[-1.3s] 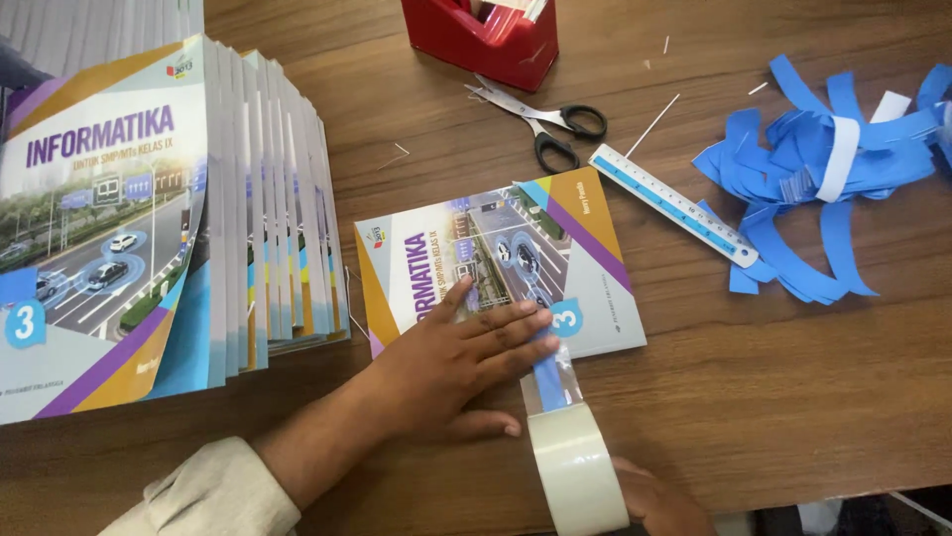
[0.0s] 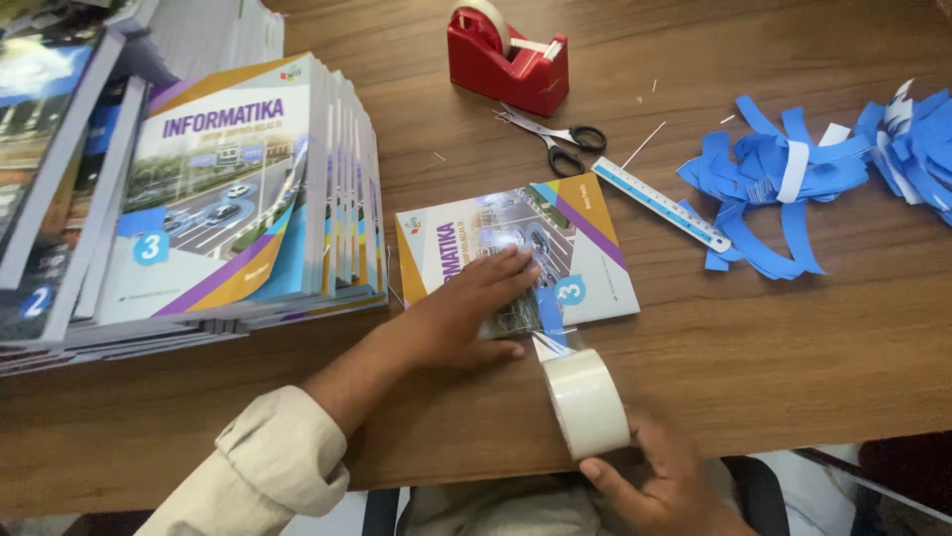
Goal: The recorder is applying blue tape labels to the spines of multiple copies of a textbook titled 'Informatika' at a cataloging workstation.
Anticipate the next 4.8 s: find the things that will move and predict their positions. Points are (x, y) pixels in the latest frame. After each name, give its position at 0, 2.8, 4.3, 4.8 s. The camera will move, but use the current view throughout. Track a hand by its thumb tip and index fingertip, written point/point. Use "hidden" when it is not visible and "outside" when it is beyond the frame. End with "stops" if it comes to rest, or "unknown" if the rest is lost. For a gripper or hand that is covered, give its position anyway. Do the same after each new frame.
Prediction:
Informatika textbook: (516, 261) (546, 349) (532, 280) (523, 267)
wide clear tape roll: (586, 402) hidden (539, 280) (539, 280)
black-handled scissors: (553, 140) (553, 140) (553, 140) (598, 153)
left hand: (515, 354)/(536, 272) (531, 358)/(565, 289) (523, 354)/(482, 287) (473, 344)/(472, 277)

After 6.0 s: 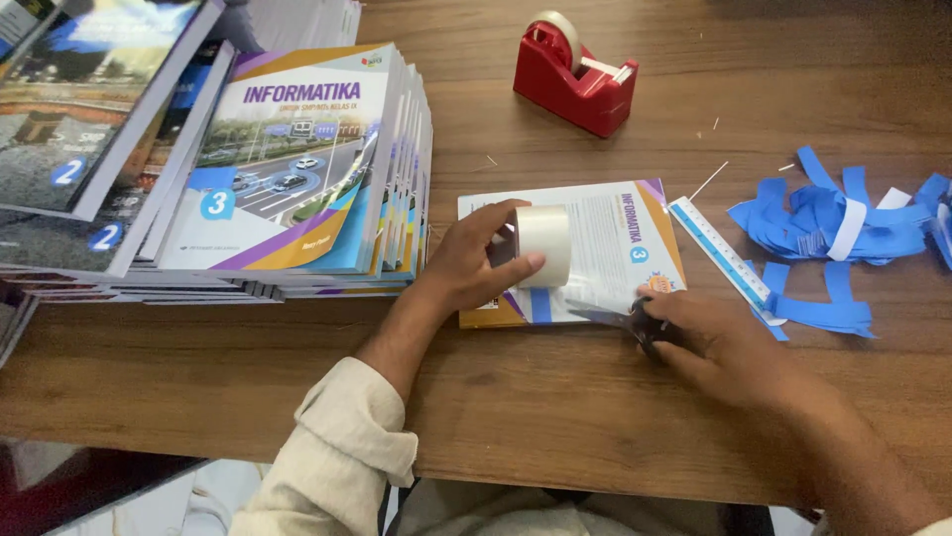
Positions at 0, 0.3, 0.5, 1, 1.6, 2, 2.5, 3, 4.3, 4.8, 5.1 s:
wide clear tape roll: (541, 246) (542, 245) (540, 244) (530, 237) (534, 238) (534, 238) (533, 238) (533, 237) (497, 187) (503, 199) (504, 200)
black-handled scissors: (628, 317) (630, 324) (656, 324) (650, 297) (639, 302) (619, 294) (622, 290) (623, 292) (653, 231) (637, 228) (637, 228)
left hand: (533, 261)/(530, 210) (535, 247)/(521, 241) (533, 246)/(522, 229) (521, 238)/(522, 202) (523, 234)/(525, 205) (524, 235)/(525, 204) (525, 235)/(526, 204) (524, 234)/(526, 203) (497, 202)/(470, 164) (506, 212)/(478, 168) (507, 213)/(482, 169)
right hand: (665, 349)/(640, 309) (667, 348)/(646, 311) (693, 354)/(679, 309) (678, 343)/(684, 297) (662, 341)/(675, 299) (642, 330)/(660, 291) (640, 332)/(677, 291) (642, 327)/(682, 291) (683, 283)/(694, 206) (534, 386)/(540, 320) (527, 373)/(534, 297)

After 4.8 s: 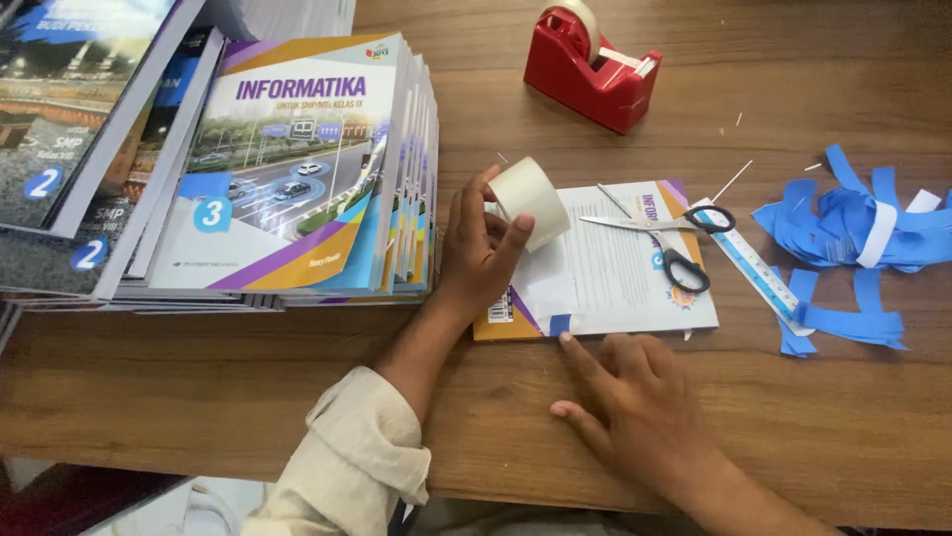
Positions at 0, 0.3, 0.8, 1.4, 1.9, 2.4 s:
Informatika textbook: (592, 261) (592, 261) (592, 261) (592, 261) (598, 265) (598, 296)
wide clear tape roll: (528, 204) (530, 205) (533, 206) (611, 249) (759, 168) (759, 168)
black-handled scissors: (662, 232) (662, 232) (662, 232) (662, 232) (671, 232) (701, 202)
left hand: (529, 217)/(497, 168) (531, 219)/(502, 169) (535, 221)/(506, 170) (607, 290)/(576, 187) (573, 242)/(541, 198) (565, 266)/(526, 235)
right hand: (559, 401)/(565, 331) (551, 387)/(558, 307) (531, 372)/(541, 292) (639, 289)/(633, 281) (696, 240)/(731, 186) (712, 240)/(710, 214)

